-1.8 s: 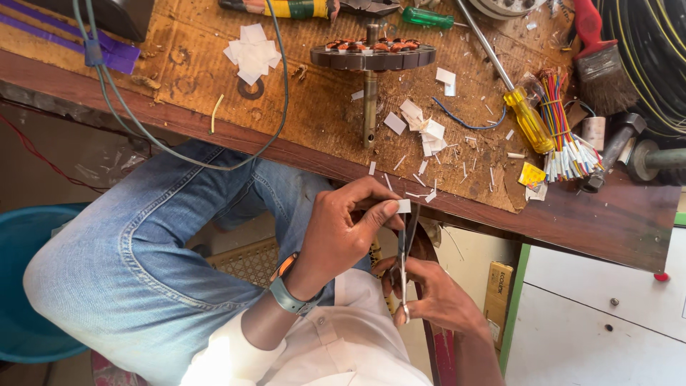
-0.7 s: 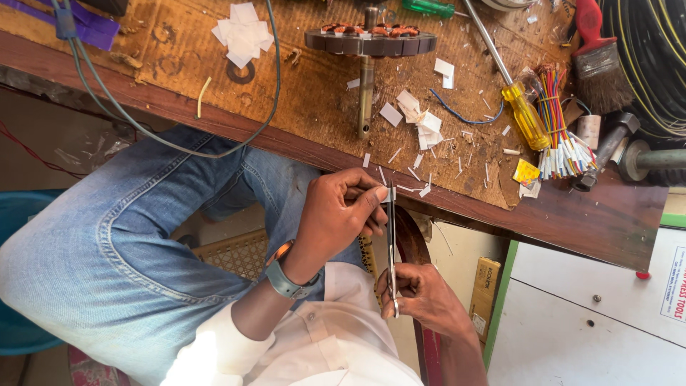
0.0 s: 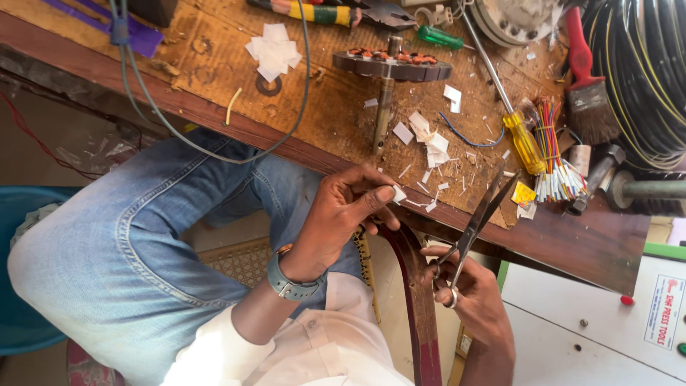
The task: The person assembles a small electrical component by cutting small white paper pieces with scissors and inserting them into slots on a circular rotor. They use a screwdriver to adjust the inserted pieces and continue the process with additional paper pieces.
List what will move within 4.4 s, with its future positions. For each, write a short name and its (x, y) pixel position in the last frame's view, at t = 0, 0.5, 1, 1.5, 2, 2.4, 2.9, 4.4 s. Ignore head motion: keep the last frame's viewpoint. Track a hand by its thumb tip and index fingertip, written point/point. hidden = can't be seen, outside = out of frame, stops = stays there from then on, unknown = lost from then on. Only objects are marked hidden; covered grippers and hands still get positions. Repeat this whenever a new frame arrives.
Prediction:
metal scissors: (468, 236) (500, 185) stops
small white paper piece: (398, 194) (382, 180) (376, 195) (398, 217) (391, 214) (392, 204) (428, 283) (398, 211)
left hand: (387, 191)/(393, 188) (376, 180)/(376, 176) (372, 196)/(370, 195) (395, 214)/(393, 214) (384, 213)/(382, 213) (388, 210)/(386, 202) (424, 301)/(424, 262) (389, 214)/(388, 208)
right hand: (435, 291)/(432, 252) (506, 225)/(510, 207) (387, 201)/(387, 190) (401, 227)/(411, 216) (394, 219)/(395, 207) (402, 199)/(395, 198) (444, 280)/(425, 272) (403, 220)/(411, 209)

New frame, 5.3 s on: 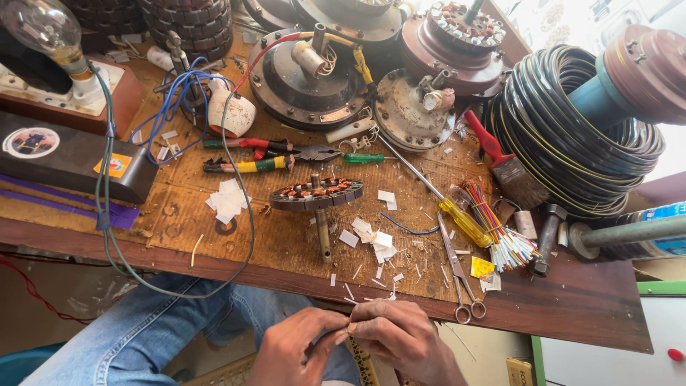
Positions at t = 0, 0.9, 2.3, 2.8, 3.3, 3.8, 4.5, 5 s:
small white paper piece: (348, 327) (311, 326) (341, 344) (460, 317) (435, 286) (408, 269) (338, 239) (337, 235)
left hand: (340, 335)/(342, 322) (303, 330)/(301, 322) (327, 355)/(327, 346) outside (288, 239)/(267, 183) (310, 228)/(323, 190) (320, 212)/(319, 190) (321, 212)/(322, 185)
right hand: (355, 343)/(359, 328) (317, 329)/(322, 318) (346, 341)/(345, 343) (463, 323)/(465, 317) (439, 284)/(445, 268) (413, 265)/(417, 262) (346, 235)/(347, 237) (343, 232)/(347, 233)

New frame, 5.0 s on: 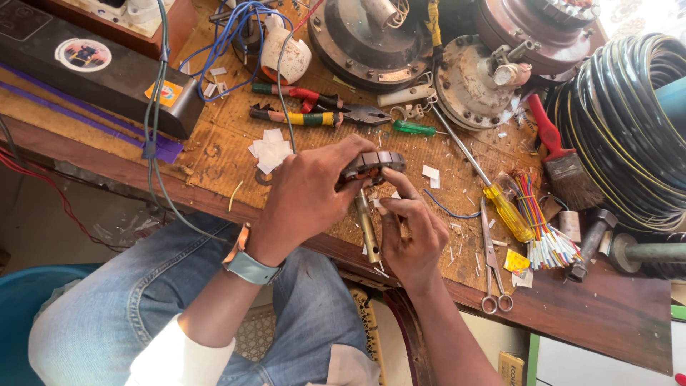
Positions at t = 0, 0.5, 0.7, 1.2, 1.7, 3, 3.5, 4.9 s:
small white paper piece: (377, 203) (379, 214) (376, 217) (368, 218) (398, 198) (391, 177) hidden hidden
circular rotor with copper coils and shaft: (370, 166) (367, 173) (366, 173) (358, 175) (364, 168) (378, 170) (386, 167) (383, 149)
left hand: (366, 177)/(374, 148) (360, 179)/(382, 156) (361, 183)/(382, 159) (357, 190)/(366, 156) (365, 178)/(360, 159) (364, 184)/(357, 170) (364, 178)/(362, 168) (360, 169)/(358, 155)
right hand: (383, 201)/(389, 202) (380, 209)/(392, 209) (381, 211)/(389, 211) (376, 212)/(384, 214) (398, 195)/(407, 192) (401, 179)/(404, 172) (402, 182)/(399, 175) (401, 165)/(389, 153)

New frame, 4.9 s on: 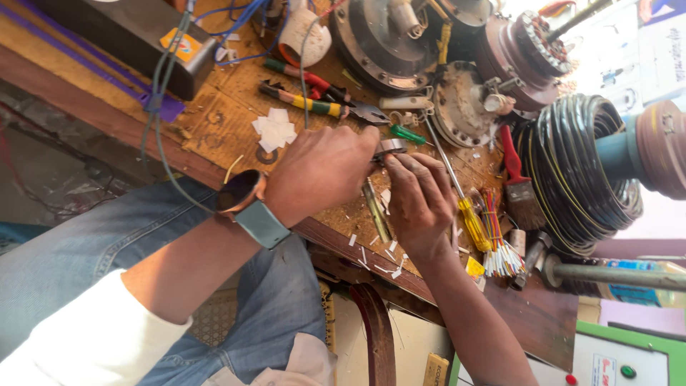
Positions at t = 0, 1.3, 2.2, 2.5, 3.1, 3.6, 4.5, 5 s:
circular rotor with copper coils and shaft: (384, 150) (364, 193) (358, 205) (358, 217) (355, 215) (350, 212) (357, 216) (369, 175)
left hand: (358, 166)/(357, 152) (371, 208)/(355, 178) (362, 227)/(353, 191) (360, 238)/(355, 202) (362, 235)/(349, 205) (353, 234)/(345, 203) (335, 226)/(358, 200) (354, 180)/(376, 157)
right hand: (398, 168)/(393, 155) (368, 216)/(382, 175) (369, 210)/(378, 191) (360, 238)/(380, 207) (361, 227)/(374, 216) (357, 230)/(370, 210) (465, 224)/(461, 215) (420, 148)/(417, 126)

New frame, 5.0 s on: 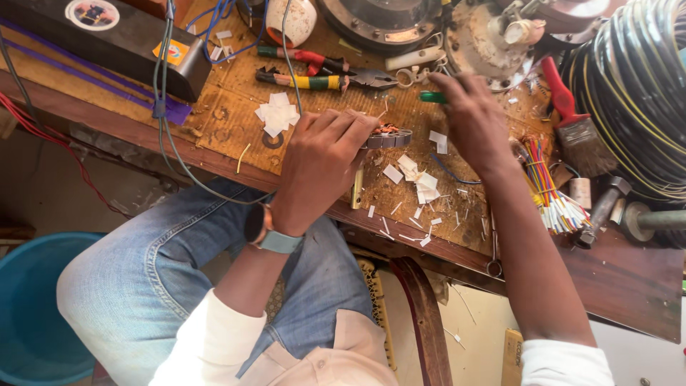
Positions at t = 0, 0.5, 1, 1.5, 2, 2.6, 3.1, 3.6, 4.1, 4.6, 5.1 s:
green-handled screwdriver: (434, 98) (469, 197) (463, 170) (450, 177) (438, 173) (504, 178) (475, 134) (461, 132) (457, 137) (481, 138) (482, 135)
left hand: (362, 146)/(377, 117) (369, 156)/(374, 121) (377, 160)/(378, 124) (383, 156)/(378, 123) (379, 160)/(376, 124) (380, 162)/(373, 122) (369, 159)/(374, 122) (367, 159)/(374, 120) (367, 160)/(376, 123) (363, 159)/(373, 114) (370, 168)/(377, 102)
right hand: (443, 102)/(434, 78) (440, 192)/(460, 182) (431, 165)/(456, 155) (410, 163)/(430, 159) (402, 160)/(416, 157) (468, 166)/(480, 152) (444, 131)/(453, 117) (434, 133)/(439, 120) (427, 137)/(429, 124) (453, 141)/(461, 126) (461, 143)/(470, 129)

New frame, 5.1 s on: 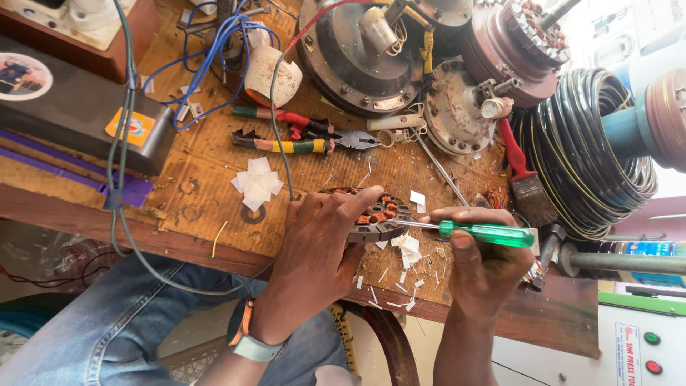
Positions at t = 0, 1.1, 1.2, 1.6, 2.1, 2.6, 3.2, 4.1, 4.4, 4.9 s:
green-handled screwdriver: (482, 233) (464, 252) (465, 238) (452, 256) (541, 276) (515, 285) (452, 267) (480, 277) (456, 255) (436, 261)
left hand: (361, 245)/(376, 187) (361, 247)/(384, 212) (364, 249)/(383, 213) (364, 249)/(379, 211) (366, 244)/(370, 210) (349, 213)/(359, 193) (345, 224)/(362, 196) (356, 241)/(367, 207) (359, 243)/(370, 209) (346, 228)/(381, 208)
right hand: (459, 233)/(461, 212) (429, 246)/(442, 226) (430, 236)/(441, 211) (412, 244)/(422, 225) (496, 268)/(509, 243) (489, 282)/(491, 257) (420, 259)/(432, 242) (439, 270)/(453, 252) (428, 251)/(438, 236) (406, 252)/(419, 240)

